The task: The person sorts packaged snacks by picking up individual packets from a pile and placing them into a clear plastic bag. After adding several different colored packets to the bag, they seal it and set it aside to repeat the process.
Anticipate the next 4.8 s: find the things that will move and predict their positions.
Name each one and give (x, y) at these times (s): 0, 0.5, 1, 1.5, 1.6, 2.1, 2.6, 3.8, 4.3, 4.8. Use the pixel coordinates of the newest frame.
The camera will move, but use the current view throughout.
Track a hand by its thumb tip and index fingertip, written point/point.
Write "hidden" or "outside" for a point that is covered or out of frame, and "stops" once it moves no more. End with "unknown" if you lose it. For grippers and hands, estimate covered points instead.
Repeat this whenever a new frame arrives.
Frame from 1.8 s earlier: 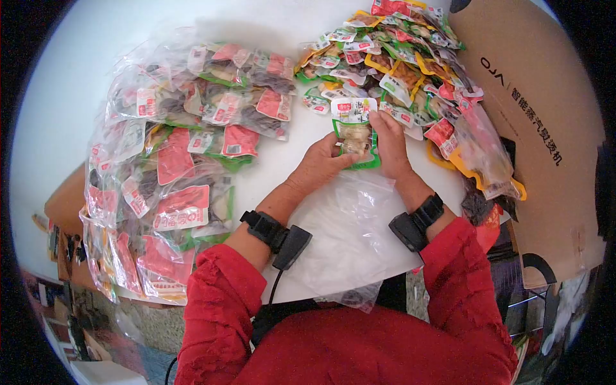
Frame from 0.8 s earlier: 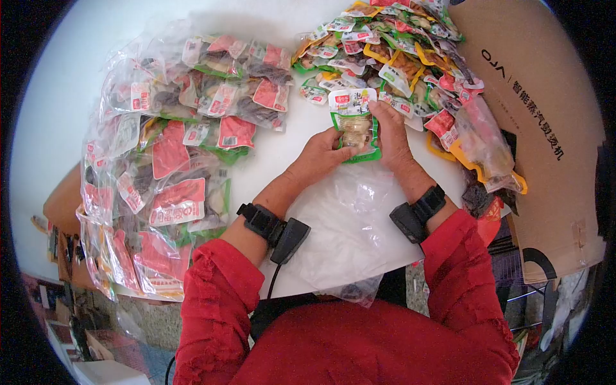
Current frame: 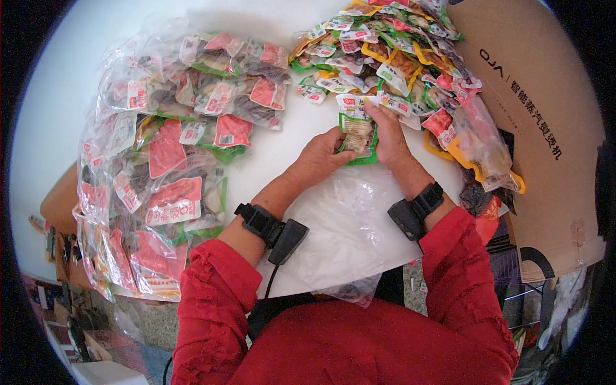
green-edged snack packet: (357, 130) (357, 122) (358, 125) (359, 125) (359, 125) (360, 125) (363, 123) (359, 119) (350, 107) (349, 100)
left hand: (353, 154)/(352, 136) (345, 144)/(342, 135) (350, 148)/(346, 135) (346, 135)/(348, 141) (345, 136)/(347, 143) (346, 148)/(349, 135) (352, 151)/(351, 146) (347, 142)/(352, 138) (328, 119)/(338, 123) (334, 126)/(341, 126)
right hand: (371, 101)/(358, 105) (376, 100)/(365, 101) (372, 106)/(365, 103) (376, 100)/(364, 103) (377, 100)/(365, 103) (375, 104)/(365, 104) (383, 99)/(373, 98) (382, 99)/(372, 97) (373, 98)/(356, 100) (363, 108)/(352, 106)

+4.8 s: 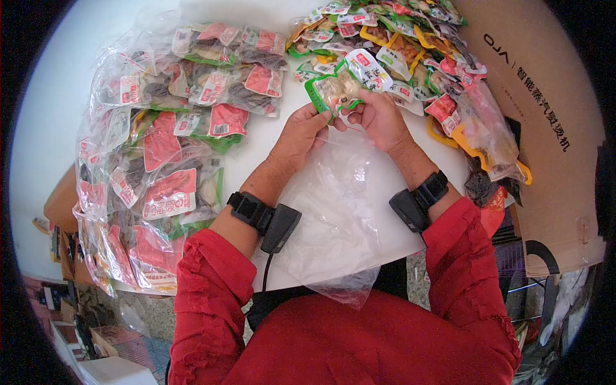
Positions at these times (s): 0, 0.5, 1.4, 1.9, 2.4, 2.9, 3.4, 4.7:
green-edged snack packet: (346, 85) (346, 84) (345, 99) (334, 105) (334, 109) (336, 110) (334, 111) (353, 100)
clear plastic zip bag: (342, 212) (341, 210) (349, 197) (348, 206) (345, 208) (345, 209) (347, 207) (344, 194)
left hand: (331, 112)/(339, 111) (330, 115)/(338, 108) (326, 131)/(334, 91) (332, 105)/(332, 95) (323, 104)/(327, 98) (325, 107)/(329, 101) (325, 108)/(328, 102) (336, 116)/(334, 110)
right hand: (361, 92)/(349, 90) (366, 88)/(354, 88) (365, 82)/(347, 86) (352, 100)/(339, 99) (344, 106)/(335, 104) (345, 109)/(337, 110) (345, 110)/(333, 106) (374, 80)/(360, 83)

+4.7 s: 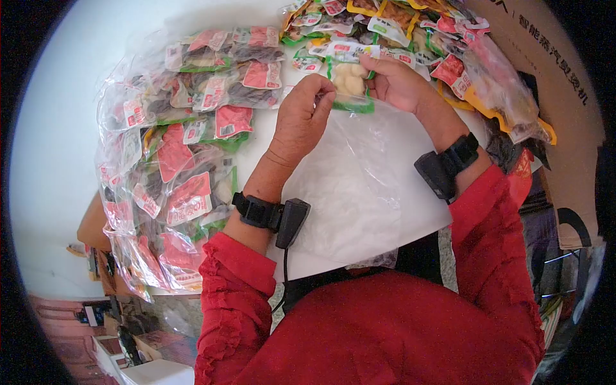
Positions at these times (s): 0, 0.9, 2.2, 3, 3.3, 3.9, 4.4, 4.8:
green-edged snack packet: (348, 77) (349, 160) (334, 133) (346, 136) (339, 138) stops
clear plastic zip bag: (354, 175) (353, 188) (343, 170) (351, 169) (343, 175) (345, 174) (347, 170) (349, 164)
left hand: (332, 96)/(328, 91) (331, 91)/(325, 88) (313, 85)/(310, 82) (325, 98)/(324, 96) (319, 90)/(323, 92) (320, 92)/(324, 97) stops
right hand: (364, 52)/(352, 57) (359, 135)/(339, 127) (353, 82)/(351, 80) (345, 88)/(344, 85) (315, 73)/(304, 67) (323, 79)/(317, 76) (281, 19)/(278, 17) (281, 20)/(280, 19)

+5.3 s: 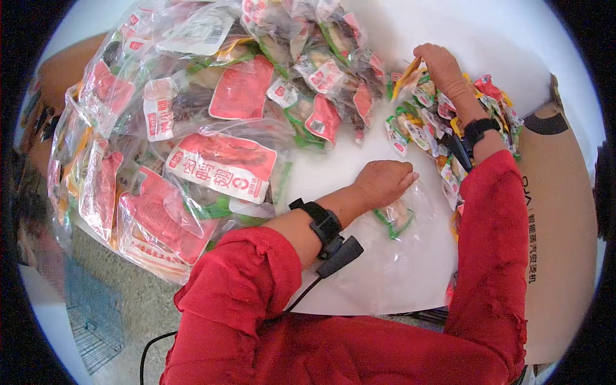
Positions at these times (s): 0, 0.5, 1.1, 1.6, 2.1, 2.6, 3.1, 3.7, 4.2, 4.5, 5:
green-edged snack packet: (394, 214) (394, 211) (407, 239) stops
clear plastic zip bag: (390, 241) (390, 237) (395, 264) stops
yellow-edged snack packet: (408, 77) (442, 116) (408, 158) (435, 176) (442, 158) (428, 191) stops
left hand: (415, 176)/(404, 177) (419, 164)/(410, 161) (395, 132)/(403, 142) (418, 187)/(411, 187) (422, 185)/(416, 185) (434, 180)/(424, 186) (426, 177)/(426, 182) (426, 189)/(426, 189) (429, 177)/(423, 184) (422, 168)/(421, 177) (424, 170)/(423, 175)
right hand: (423, 58)/(419, 54) (456, 127)/(451, 119) (431, 174)/(424, 162) (466, 174)/(460, 170) (457, 174)/(449, 171) (449, 177)/(442, 180) (441, 180)/(438, 177) (447, 180)/(441, 177) (451, 182)/(443, 180) (445, 180)/(438, 179) (453, 179)/(447, 180)

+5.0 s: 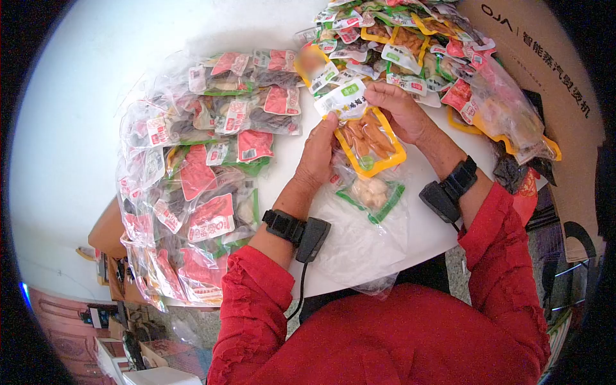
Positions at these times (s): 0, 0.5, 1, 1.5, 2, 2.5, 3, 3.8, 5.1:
yellow-edged snack packet: (360, 127) (363, 128) (364, 127) (364, 128) (364, 127) (365, 128) (365, 128) (369, 111) (362, 101)
left hand: (331, 113)/(351, 112) (333, 121)/(351, 121) (331, 116)/(354, 121) (331, 118)/(353, 121) (332, 117)/(356, 121) (333, 120)/(354, 124) (341, 123)/(355, 122) (363, 137)/(369, 131) (361, 132)/(378, 149)

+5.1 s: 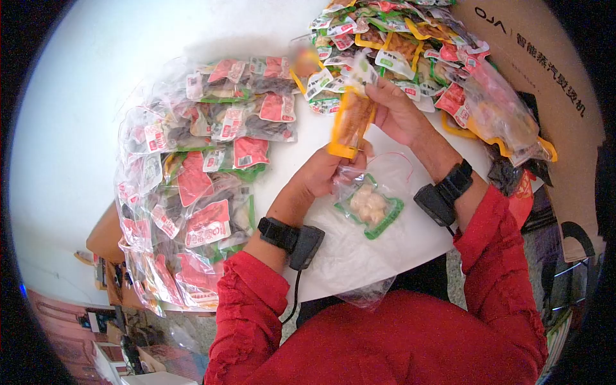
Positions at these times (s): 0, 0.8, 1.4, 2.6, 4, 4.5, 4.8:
green-edged snack packet: (367, 204) (367, 204) (367, 204) (367, 204) (349, 202) (352, 197) (353, 195)
clear plastic zip bag: (367, 229) (367, 229) (367, 229) (367, 229) (346, 213) (352, 216) (353, 214)
yellow-edged snack packet: (354, 108) (364, 114) (365, 115) (362, 112) (326, 243) (328, 240) (330, 239)
left hand: (354, 138)/(371, 154) (360, 143)/(361, 136) (359, 138)/(363, 130) (356, 136)/(356, 127) (331, 125)/(328, 123) (340, 140)/(337, 140) (340, 140)/(336, 139)
right hand: (371, 83)/(358, 77) (384, 75)/(375, 75) (386, 74)/(374, 77) (371, 88)/(370, 84) (354, 109)/(343, 112) (364, 112)/(356, 114) (361, 117)/(354, 120)

